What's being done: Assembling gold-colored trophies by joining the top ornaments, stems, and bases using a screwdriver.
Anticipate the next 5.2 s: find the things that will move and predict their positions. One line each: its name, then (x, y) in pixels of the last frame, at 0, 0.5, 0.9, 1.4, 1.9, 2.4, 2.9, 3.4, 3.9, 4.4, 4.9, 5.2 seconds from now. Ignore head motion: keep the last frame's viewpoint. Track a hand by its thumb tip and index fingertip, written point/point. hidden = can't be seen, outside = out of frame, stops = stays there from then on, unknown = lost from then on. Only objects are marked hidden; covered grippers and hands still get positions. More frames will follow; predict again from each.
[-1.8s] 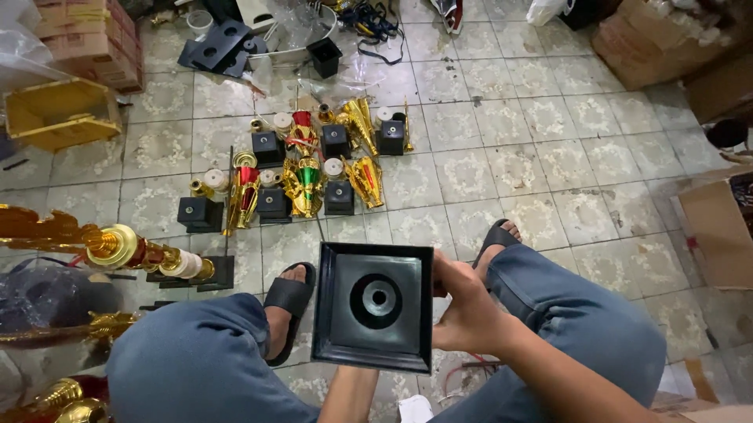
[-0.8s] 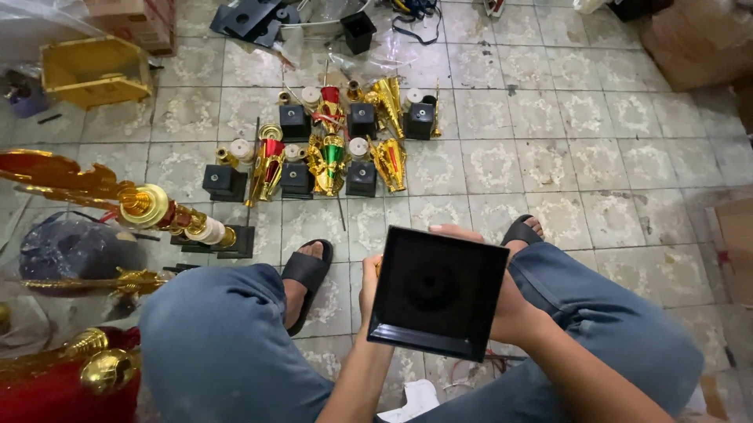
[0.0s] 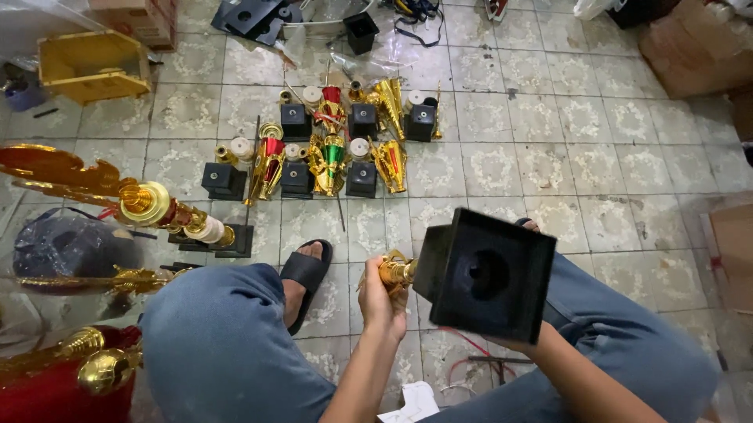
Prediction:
black square trophy base: (485, 275) (470, 266) (489, 222) (491, 221) (469, 242) (441, 240) (456, 241) (441, 269) (442, 272) (440, 275) (438, 275) (446, 276)
flat metal washer: hidden hidden hidden hidden hidden hidden hidden hidden hidden (461, 244) (452, 259) (451, 269)
left hand: (382, 254)/(386, 267) (377, 260)/(383, 269) (376, 252)/(386, 266) (373, 254)/(381, 268) (378, 257)/(387, 263) (377, 258)/(383, 264) (381, 261)/(391, 265) (388, 262)/(397, 268) (392, 262)/(398, 268) (393, 263)/(399, 267) (395, 264)/(400, 268) (396, 264)/(400, 274)
right hand: (487, 268)/(459, 267) (486, 282)/(448, 291) (459, 277)/(463, 287) (458, 285)/(477, 298) (536, 233)/(514, 221) (554, 236)/(518, 218) (562, 190)/(556, 178) (451, 273)/(425, 271) (511, 215)/(471, 227) (483, 238)/(466, 242) (463, 263)/(457, 252) (459, 275)/(448, 263)

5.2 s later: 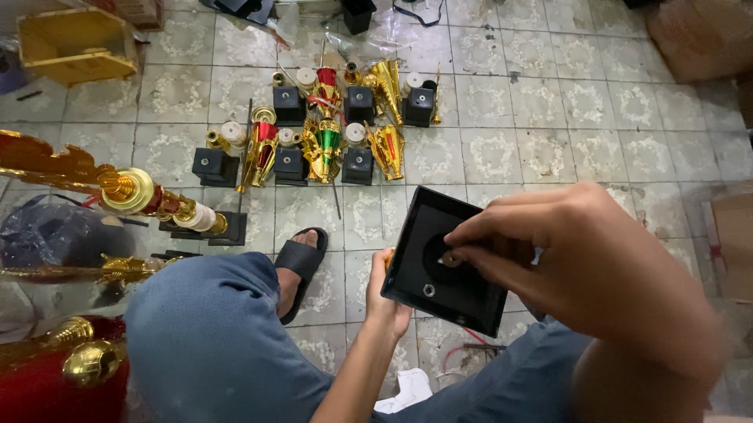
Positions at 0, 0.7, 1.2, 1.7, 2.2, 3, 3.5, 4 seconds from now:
small metal nut: (428, 290) (424, 294) (421, 294) (427, 295) (429, 297) (431, 299) (442, 311) (437, 306)
flat metal washer: (451, 257) (438, 276) (436, 276) (440, 277) (443, 279) (443, 281) (447, 279) (455, 276)
flat metal washer: hidden hidden (461, 251) (455, 264) (455, 265) (453, 265) (447, 269) (440, 265)
left hand: (393, 251)/(398, 261) (394, 249)/(402, 255) (394, 248)/(403, 256) (392, 249)/(404, 254) (392, 248)/(402, 255) (392, 248)/(405, 255) (392, 249)/(411, 260) (390, 249)/(415, 258)
right hand: (459, 264)/(448, 251) (496, 233)/(463, 228) (473, 260)/(466, 248) (465, 265)/(461, 257) (463, 266)/(460, 264) (472, 271)/(460, 263) (492, 309)/(449, 288) (476, 316)/(455, 269)

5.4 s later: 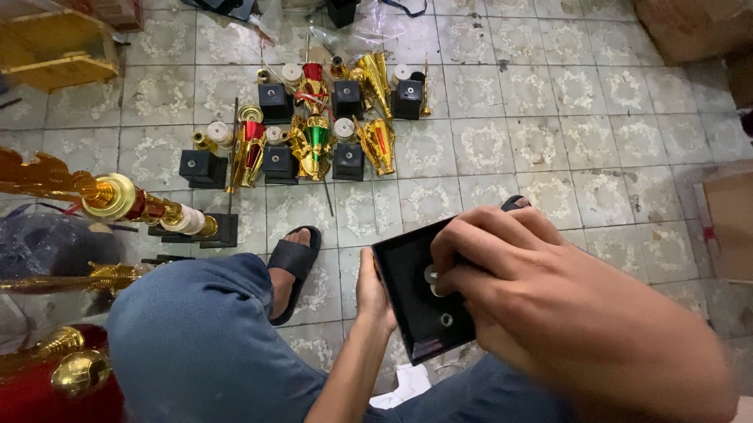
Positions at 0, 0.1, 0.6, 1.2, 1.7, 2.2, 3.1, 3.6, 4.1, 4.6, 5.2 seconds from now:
black square trophy base: (426, 288) (426, 289) (436, 277) (457, 268) (461, 269) (457, 264) (439, 260) (460, 255) (469, 259) (453, 250) (447, 245)
small metal nut: (446, 320) (448, 318) hidden hidden hidden hidden (469, 290) (480, 291) (492, 291) (468, 288) (470, 285)
flat metal washer: (438, 289) (439, 288) hidden hidden hidden hidden (449, 250) (465, 249) (480, 251) (451, 244) (443, 249)
flat metal washer: (431, 274) (433, 272) (444, 267) hidden hidden (462, 263) (437, 255) (447, 256) (457, 258) (440, 256) hidden
left hand: (382, 246)/(389, 263) (382, 247)/(387, 264) (370, 245)/(381, 250) (365, 245)/(370, 248) (367, 246)/(371, 247) (369, 245)/(377, 247) (369, 247)/(381, 254) stops
right hand: (469, 318)/(456, 300) (473, 320)/(453, 287) (456, 297)/(454, 280) (481, 272)/(492, 267) (487, 270)/(487, 270) (489, 266)/(502, 272) (472, 261)/(459, 250) (477, 262)/(468, 246) (492, 262)/(487, 253) (465, 251)/(463, 237) (464, 269)/(452, 254)

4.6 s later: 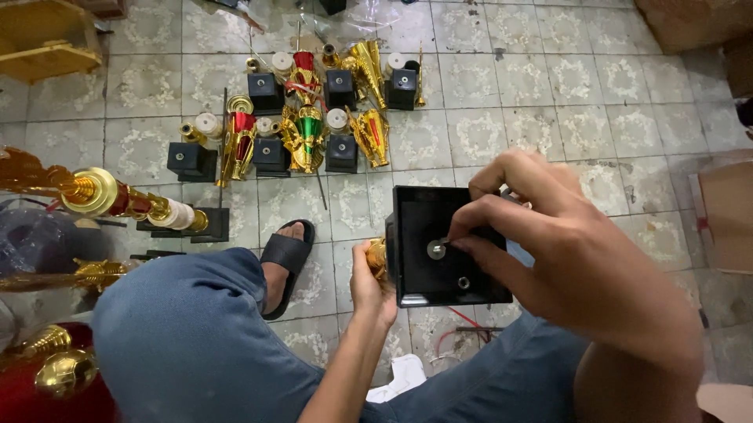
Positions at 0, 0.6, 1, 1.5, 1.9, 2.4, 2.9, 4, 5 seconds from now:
black square trophy base: (447, 247) (440, 242) (446, 242) (447, 243) (446, 239) (452, 239) (453, 243) (450, 239) (447, 211)
small metal nut: (464, 282) (465, 279) (464, 278) (461, 274) (460, 269) (445, 239) (447, 243) (458, 240) hidden
left hand: (367, 242)/(384, 246) (367, 242)/(381, 246) (367, 243)/(382, 246) (366, 244)/(374, 247) (363, 245)/(371, 250) (365, 244)/(376, 249) (365, 244)/(374, 249) (369, 247)/(378, 254) (356, 246)/(367, 253)
right hand: (459, 248)/(457, 234) (459, 267)/(446, 251) (463, 265)/(454, 248) (477, 291)/(460, 280) (479, 285)/(459, 269) (466, 253)/(445, 242) (457, 260)/(452, 234) (476, 253)/(454, 235) (464, 223)/(453, 212)

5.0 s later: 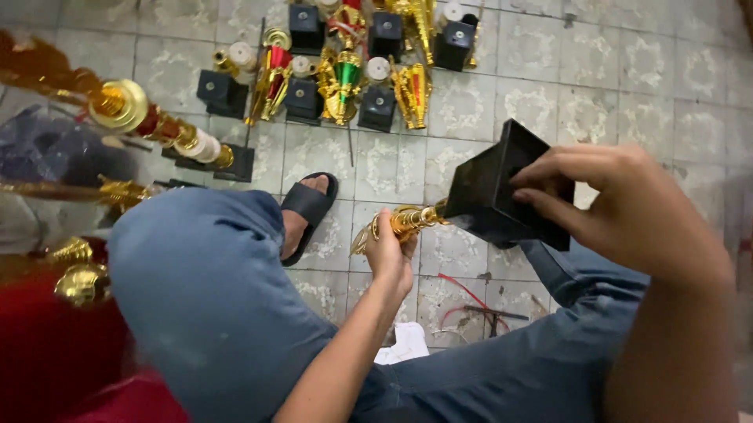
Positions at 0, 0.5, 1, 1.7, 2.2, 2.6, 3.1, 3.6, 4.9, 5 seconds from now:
black square trophy base: (506, 188) (512, 181) (579, 241) (544, 234) (525, 242) (505, 246) (509, 253) (502, 245) (500, 238) (499, 238)
gold trophy stem with ornament: (404, 221) (393, 213) (382, 215) (385, 211) (398, 214) (404, 221) stops
left hand: (385, 210)/(394, 219) (362, 202)/(362, 210) (352, 201)/(345, 197) (345, 196)/(336, 194) (367, 193)/(361, 200) (386, 200)/(382, 202) (389, 202)/(386, 205) (390, 206)/(391, 212) (390, 205)/(386, 215) (390, 205)/(386, 216)
right hand: (523, 204)/(512, 190) (548, 185)/(538, 162) (598, 268)/(596, 239) (547, 239)/(562, 210) (551, 241)/(551, 246) (534, 253)/(538, 242) (535, 262)/(533, 251) (538, 249)/(526, 251) (553, 230)/(517, 240) (561, 228)/(521, 247)

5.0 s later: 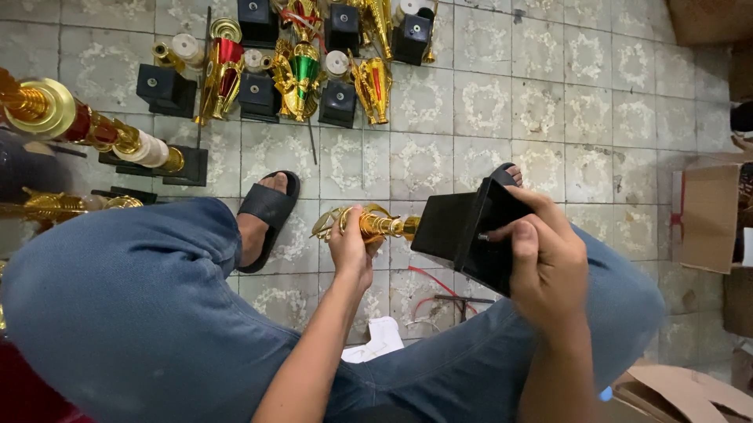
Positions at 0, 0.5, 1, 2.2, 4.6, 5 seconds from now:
black square trophy base: (471, 235) (472, 234) (475, 235) (391, 223) (431, 251) (443, 224)
gold trophy stem with ornament: (373, 223) (371, 224) (374, 224) (377, 307) (357, 263) (354, 257)
T-handle socket wrench: (464, 298) (464, 298) (464, 298) (458, 333) (583, 218) (620, 272)
small metal nut: (482, 236) (483, 236) hidden hidden hidden (445, 229)
left hand: (359, 204)/(355, 215) (359, 206)/(355, 214) (361, 205)/(354, 214) (440, 263)/(443, 259) (341, 248)/(351, 254) (333, 244)/(340, 253)
right hand: (529, 222)/(491, 242) (528, 222)/(493, 248) (531, 218)/(500, 237) (463, 354)/(470, 356) outside/(736, 185) outside/(743, 224)

